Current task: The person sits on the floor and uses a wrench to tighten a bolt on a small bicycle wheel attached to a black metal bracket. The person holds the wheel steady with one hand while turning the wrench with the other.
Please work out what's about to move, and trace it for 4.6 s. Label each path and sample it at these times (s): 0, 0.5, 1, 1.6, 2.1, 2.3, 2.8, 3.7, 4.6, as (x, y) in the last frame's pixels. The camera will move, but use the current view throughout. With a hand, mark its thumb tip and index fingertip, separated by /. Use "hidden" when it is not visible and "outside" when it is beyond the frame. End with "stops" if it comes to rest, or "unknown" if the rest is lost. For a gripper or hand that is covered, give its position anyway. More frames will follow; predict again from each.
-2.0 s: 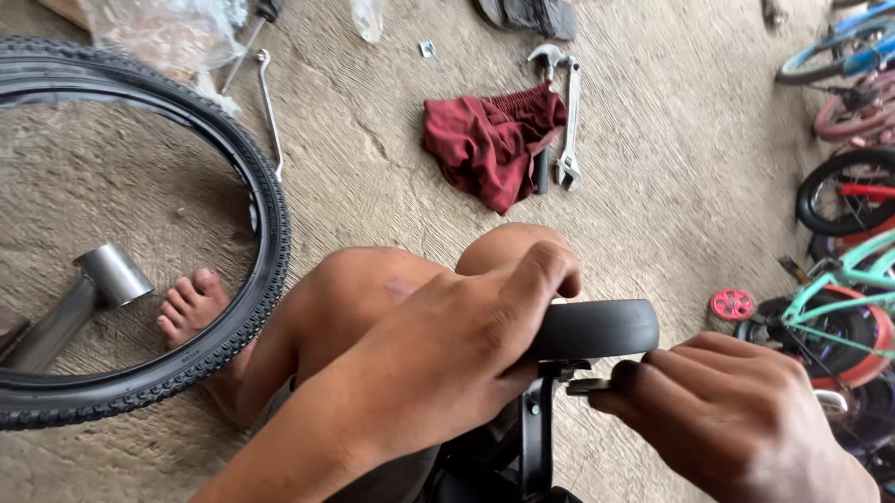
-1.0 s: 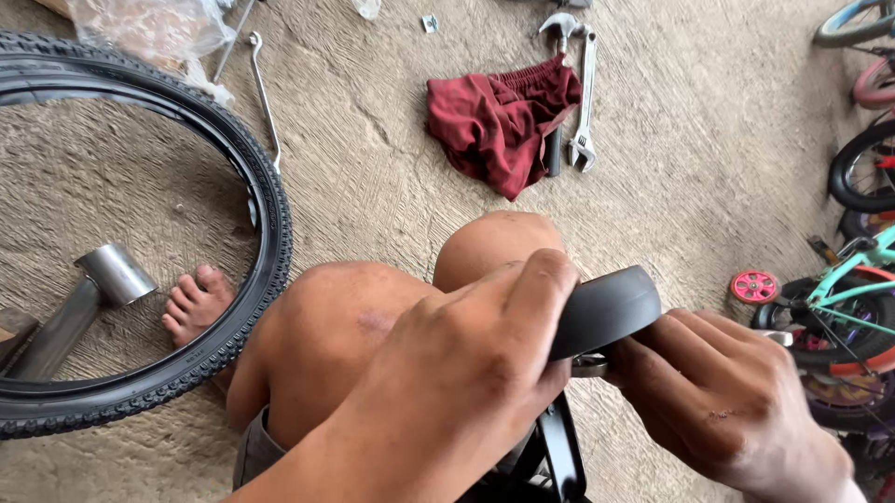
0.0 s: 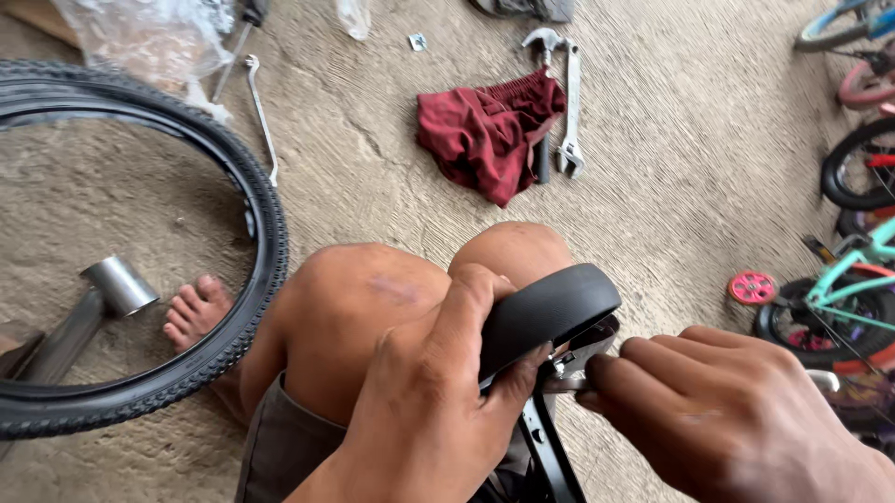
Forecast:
black training wheel with metal bracket: (548, 321) (550, 431) (551, 418) (534, 284) (521, 257) (514, 242) (519, 267) (513, 279) (512, 274)
silver combination wrench: (685, 381) (726, 419) (715, 382) (675, 285) (672, 261) (559, 286) (695, 281) (578, 319) (593, 309)
left hand: (546, 335)/(511, 282) (515, 462)/(530, 422) (509, 460)/(492, 461) (535, 304)/(486, 264) (521, 271)/(485, 237) (516, 251)/(473, 215) (519, 279)/(481, 240) (514, 299)/(473, 257) (516, 290)/(471, 254)
right hand: (604, 420)/(613, 388) (638, 446)/(628, 423) (611, 443)/(624, 431) (596, 339)/(614, 315) (569, 309)/(604, 294) (540, 282)/(549, 279) (603, 330)/(606, 306) (574, 325)/(573, 327) (530, 319)/(545, 303)

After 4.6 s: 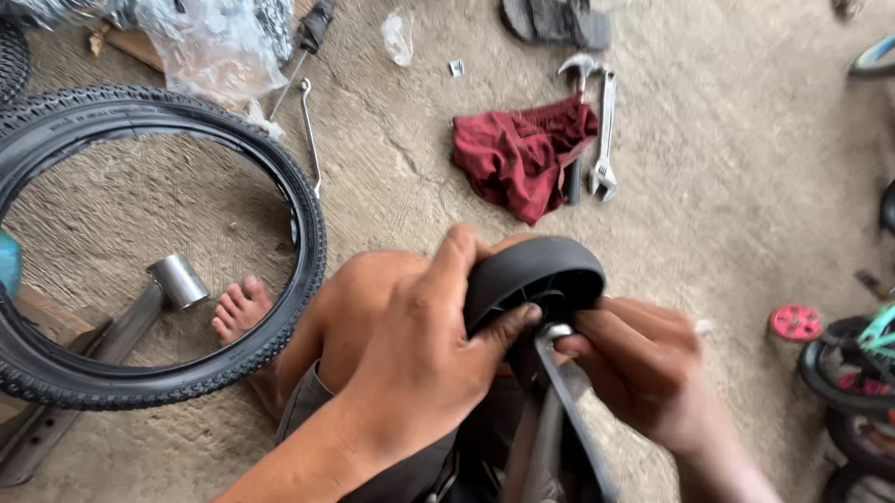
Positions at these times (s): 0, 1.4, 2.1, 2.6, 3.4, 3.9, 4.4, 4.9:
black training wheel with metal bracket: (536, 293) (522, 302) (530, 400) (422, 398) (104, 38) outside outside hidden
silver combination wrench: (615, 333) (587, 283) (549, 435) (577, 336) hidden hidden hidden (556, 222)
long silver offset ring wrench: hidden (462, 397) (473, 373) (482, 354) hidden hidden hidden hidden
left hand: (539, 308)/(498, 272) (499, 315)/(494, 267) (389, 456)/(379, 390) (123, 451)/(186, 391) (213, 4)/outside outside outside outside
right hand: (552, 338)/(568, 323) (585, 317)/(588, 282) (550, 470)/(583, 405) (544, 380)/(562, 313) (475, 220)/(486, 213) unknown

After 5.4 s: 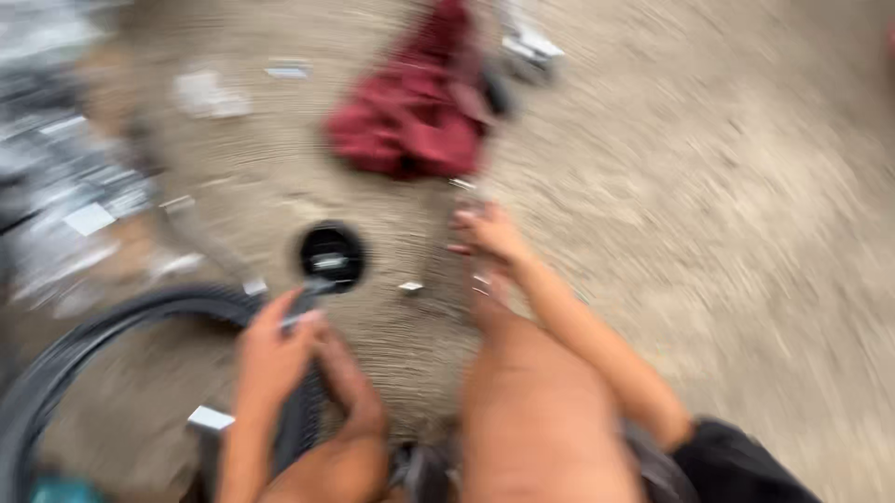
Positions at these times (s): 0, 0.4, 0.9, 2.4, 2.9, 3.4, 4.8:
black training wheel with metal bracket: (330, 257) (292, 292) (359, 250) (371, 274) (391, 343) (416, 319) (384, 349)
silver combination wrench: (473, 238) (456, 228) stops
long silver offset ring wrench: (436, 245) (425, 239) (425, 239) (425, 239) (422, 220) (447, 252) (383, 251)
left hand: (318, 303)/(300, 278) (315, 318)/(309, 301) (323, 246)/(319, 237) (328, 278)/(336, 268) (332, 312)/(318, 290) (360, 314)/(353, 288) (323, 335)/(326, 305)
right hand: (449, 206)/(450, 193) (551, 278)/(575, 254) (514, 260)/(523, 252) (412, 231)/(394, 220) (396, 219)/(388, 207) (397, 251)/(400, 252) (346, 278)/(346, 263)

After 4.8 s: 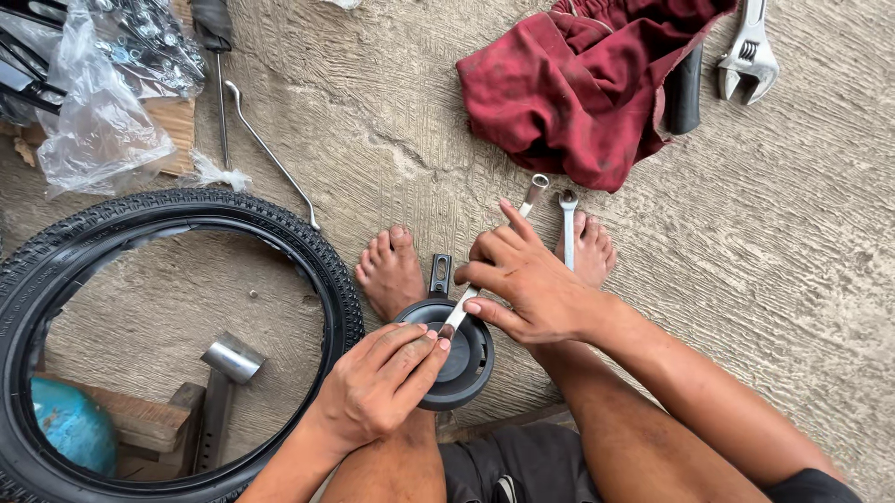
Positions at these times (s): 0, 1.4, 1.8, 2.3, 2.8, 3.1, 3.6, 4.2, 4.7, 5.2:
black training wheel with metal bracket: (447, 355) (457, 356) (452, 350) (454, 321) (386, 284) (385, 306) (392, 304) outside outside outside
silver combination wrench: (569, 238) (569, 238) (569, 238) (569, 238) (568, 251) (572, 243) (470, 303) (579, 471) outside outside
long silver offset ring wrench: (492, 258) (515, 270) (499, 251) (478, 236) (462, 242) (455, 255) (464, 267) hidden hidden hidden
left hand: (427, 374)/(441, 342) (436, 365)/(446, 336) (436, 361)/(449, 332) (440, 343)/(439, 297) (377, 270)/(383, 259) (374, 285)/(381, 272) (399, 286)/(374, 263) outside outside outside
right hand: (469, 309)/(465, 280) (505, 300)/(469, 287) (491, 286)/(466, 280) (479, 254)/(457, 214) (540, 250)/(565, 196) (553, 250)/(551, 215) (455, 308)/(457, 291) outside/(580, 474) outside outside

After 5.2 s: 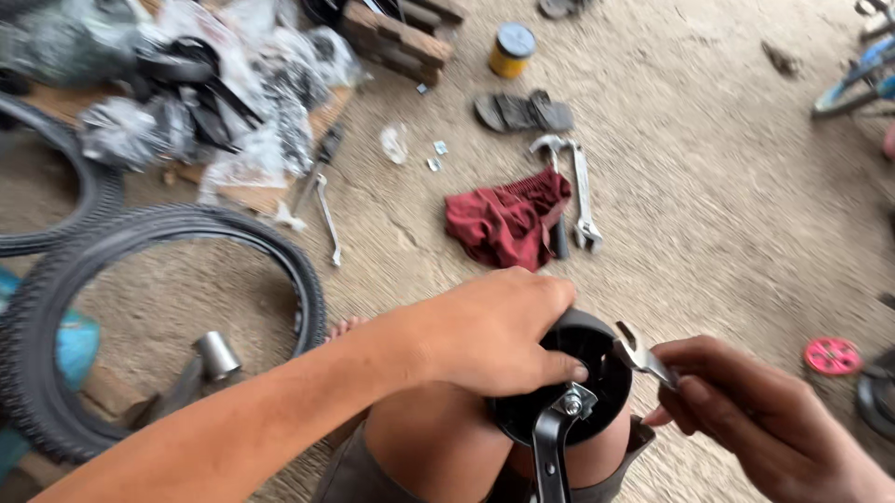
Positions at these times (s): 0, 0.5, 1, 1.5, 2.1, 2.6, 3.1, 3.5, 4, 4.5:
black training wheel with metal bracket: (562, 380) (566, 366) (568, 369) (567, 373) (575, 390) (577, 387) (581, 396) (578, 395) (574, 392) (577, 402)
silver combination wrench: (671, 380) (658, 449) (646, 451) (648, 462) (629, 441) (660, 488) (677, 463) (654, 463) (663, 484) (685, 445)
left hand: (574, 373)/(545, 327) (578, 363)/(537, 322) (571, 369)/(531, 329) (571, 377)/(536, 347) (583, 398)/(555, 352) (591, 387)/(560, 345) (595, 401)/(568, 359) (590, 398)/(562, 358) (583, 397)/(556, 353) (584, 403)/(556, 360)
right hand: (686, 388)/(655, 365) (684, 483)/(650, 428) (649, 472)/(643, 448) (654, 490)/(657, 479) (701, 458)/(674, 424) outside/(697, 499) (667, 494)/(672, 467) (694, 499)/(701, 458) (666, 500)/(676, 479) (676, 481)/(664, 451)

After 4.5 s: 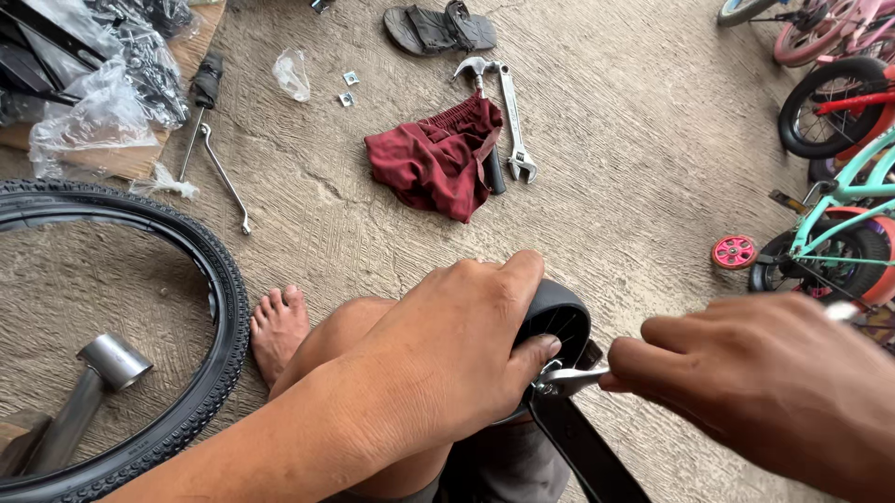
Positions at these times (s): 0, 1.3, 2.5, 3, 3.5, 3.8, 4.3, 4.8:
black training wheel with metal bracket: (543, 347) (539, 338) (540, 371) (560, 364) (559, 363) (572, 378) (548, 268) (544, 389)
silver combination wrench: (643, 363) (599, 382) (621, 397) (613, 390) (617, 389) (584, 401) (574, 389) (577, 398)
left hand: (550, 346)/(515, 305) (551, 337)/(508, 306) (575, 440)/(530, 288) (574, 415)/(547, 296) (563, 412)/(546, 290) (565, 442)/(587, 311) (577, 304)/(590, 205) (495, 441)/(511, 409)
right hand: (639, 401)/(625, 373) (610, 412)/(605, 393) (645, 425)/(628, 393) (639, 420)/(612, 390) (638, 424)/(600, 390) (605, 420)/(588, 390) (612, 382)/(608, 378) (623, 384)/(622, 407)

